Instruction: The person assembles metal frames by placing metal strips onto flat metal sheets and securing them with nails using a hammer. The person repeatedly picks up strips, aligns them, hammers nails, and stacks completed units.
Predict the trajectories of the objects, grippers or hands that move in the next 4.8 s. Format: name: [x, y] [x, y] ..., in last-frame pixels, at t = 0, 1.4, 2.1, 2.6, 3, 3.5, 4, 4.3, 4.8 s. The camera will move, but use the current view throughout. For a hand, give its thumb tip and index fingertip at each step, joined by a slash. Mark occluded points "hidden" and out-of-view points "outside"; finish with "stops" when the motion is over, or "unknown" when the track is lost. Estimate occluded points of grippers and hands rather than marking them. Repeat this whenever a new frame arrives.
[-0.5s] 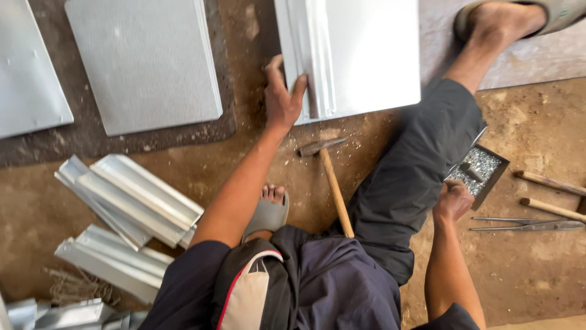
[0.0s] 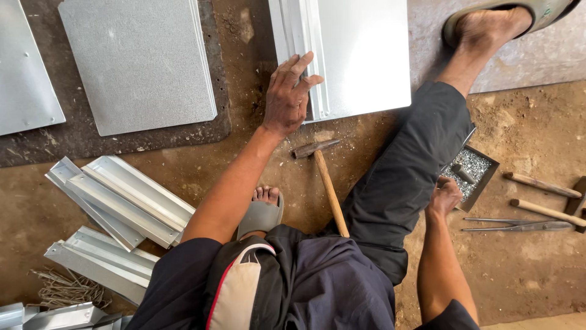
metal sheet with attached folded strip: [342, 50] [351, 58] [342, 63] [340, 64] [340, 66] [345, 71] [342, 63] [341, 61] [340, 55]
hammer with wooden handle: [328, 183] [328, 183] [363, 116] [341, 94] [343, 92] [357, 100] [375, 84] [345, 92] [365, 118]
left hand: [306, 81]/[321, 77] [331, 104]/[329, 92] [317, 116]/[322, 116] [322, 111]/[308, 86] [309, 43]/[257, 8] [308, 43]/[263, 15] [310, 42]/[267, 8] [310, 40]/[268, 8] [314, 34]/outside
right hand: [438, 175]/[440, 174] [335, 133]/[344, 125] [365, 148]/[361, 168] [345, 122]/[353, 145] [346, 124]/[350, 148] [352, 126]/[352, 136] [374, 132]/[361, 144] [349, 121]/[351, 134] [365, 145]/[359, 169]

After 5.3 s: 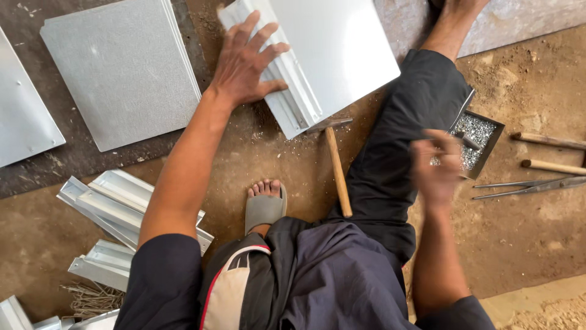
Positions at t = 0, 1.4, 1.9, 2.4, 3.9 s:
metal sheet with attached folded strip: [311, 50] [290, 56] [296, 65] [297, 67] [293, 69]
hammer with wooden handle: [337, 165] [337, 165] [337, 165] [337, 165] [332, 119]
left hand: [288, 82]/[283, 50] [280, 99]/[298, 98] [270, 94]/[294, 93] [268, 99]/[290, 99] [283, 101]/[294, 100]
right hand: [414, 152]/[423, 141] [318, 125]/[321, 119] [313, 98]/[312, 101] [325, 116]/[326, 111] [338, 140]/[343, 154]

